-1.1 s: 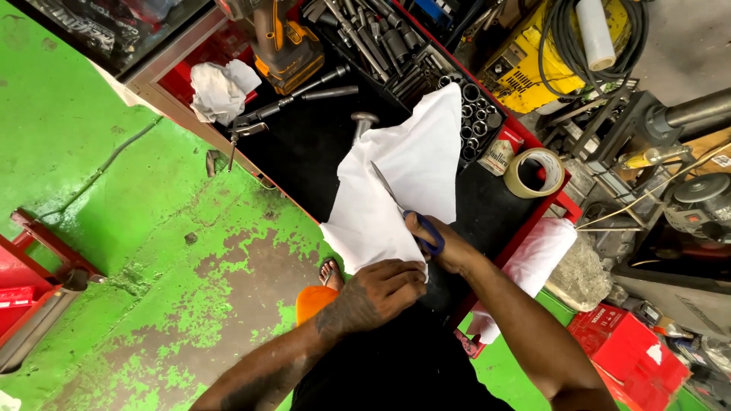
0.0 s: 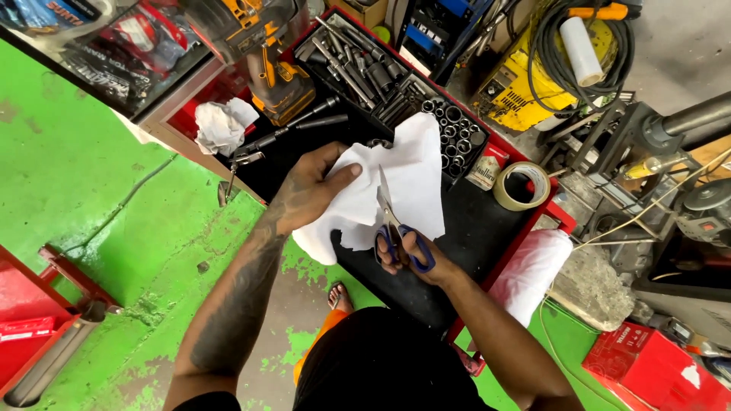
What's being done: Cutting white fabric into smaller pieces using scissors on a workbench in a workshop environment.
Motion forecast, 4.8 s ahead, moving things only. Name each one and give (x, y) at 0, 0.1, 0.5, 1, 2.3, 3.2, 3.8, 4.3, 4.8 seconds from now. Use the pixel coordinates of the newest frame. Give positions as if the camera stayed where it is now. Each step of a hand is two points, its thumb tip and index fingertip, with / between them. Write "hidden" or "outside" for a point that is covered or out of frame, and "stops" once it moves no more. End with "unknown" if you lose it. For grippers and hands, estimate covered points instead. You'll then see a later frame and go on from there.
blue-handled scissors: (392, 223) (388, 218) (387, 215) (387, 218) (397, 215) outside outside outside outside
long white fabric piece: (348, 200) (347, 198) (348, 187) (355, 189) (359, 200) (551, 252) (692, 382) outside (593, 357)
triangular white fabric piece: (416, 171) (414, 172) (405, 179) (407, 199) (432, 220) stops
left hand: (361, 168)/(362, 168) (359, 168)/(359, 166) (358, 152)/(360, 148) (358, 162)/(360, 161) (374, 192)/(385, 176) (444, 229)/(443, 226) (598, 380)/(619, 335) (635, 317)/(636, 314) (553, 321)/(566, 319)
right hand: (413, 232)/(380, 252) (411, 231)/(373, 247) (398, 233)/(379, 245) (398, 240)/(367, 244) (410, 242)/(385, 241) (669, 287)/(692, 298) (726, 387)/outside outside (708, 377)/(713, 393)

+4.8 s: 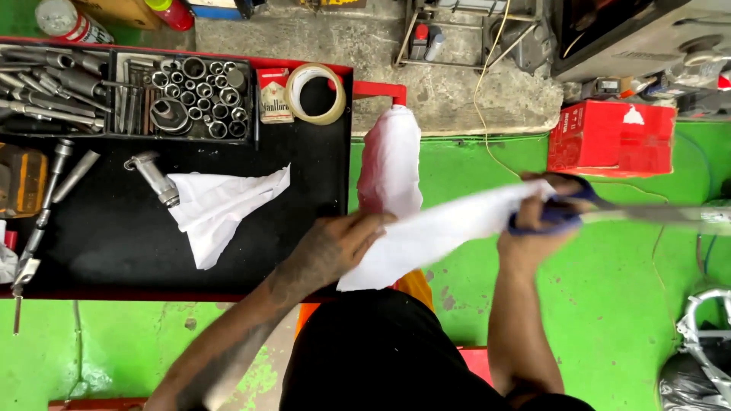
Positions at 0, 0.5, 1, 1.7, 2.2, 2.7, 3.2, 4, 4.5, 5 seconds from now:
blue-handled scissors: (594, 212) (468, 100) (451, 140) (342, 187) (447, 159) (621, 116) (558, 118) (413, 77) (404, 137) (285, 204)
long white fabric piece: (440, 232) (384, 177) (392, 201) (392, 201) (392, 201) (392, 201) (392, 201) (392, 201) (392, 201) hidden
triangular white fabric piece: (222, 208) (222, 208) (222, 208) (225, 201) (308, 274) (483, 160) (497, 231) (366, 181) (423, 114) (423, 114)
left hand: (381, 230)/(391, 219) (376, 211)/(379, 202) (260, 222)/(259, 209) (204, 212)/(187, 203) (283, 206)/(268, 201) (544, 233)/(535, 210) (469, 284)/(478, 274) (422, 225)/(399, 201) (424, 251)/(383, 220) (281, 385)/(264, 365)
right hand: (540, 182)/(551, 193) (429, 107)/(446, 109) (412, 147)/(431, 147) (310, 218)/(322, 202) (414, 222)/(408, 186) (536, 158)/(550, 120) (504, 160)/(520, 147) (386, 118)/(402, 109) (383, 179)/(382, 151) (303, 227)/(301, 204)

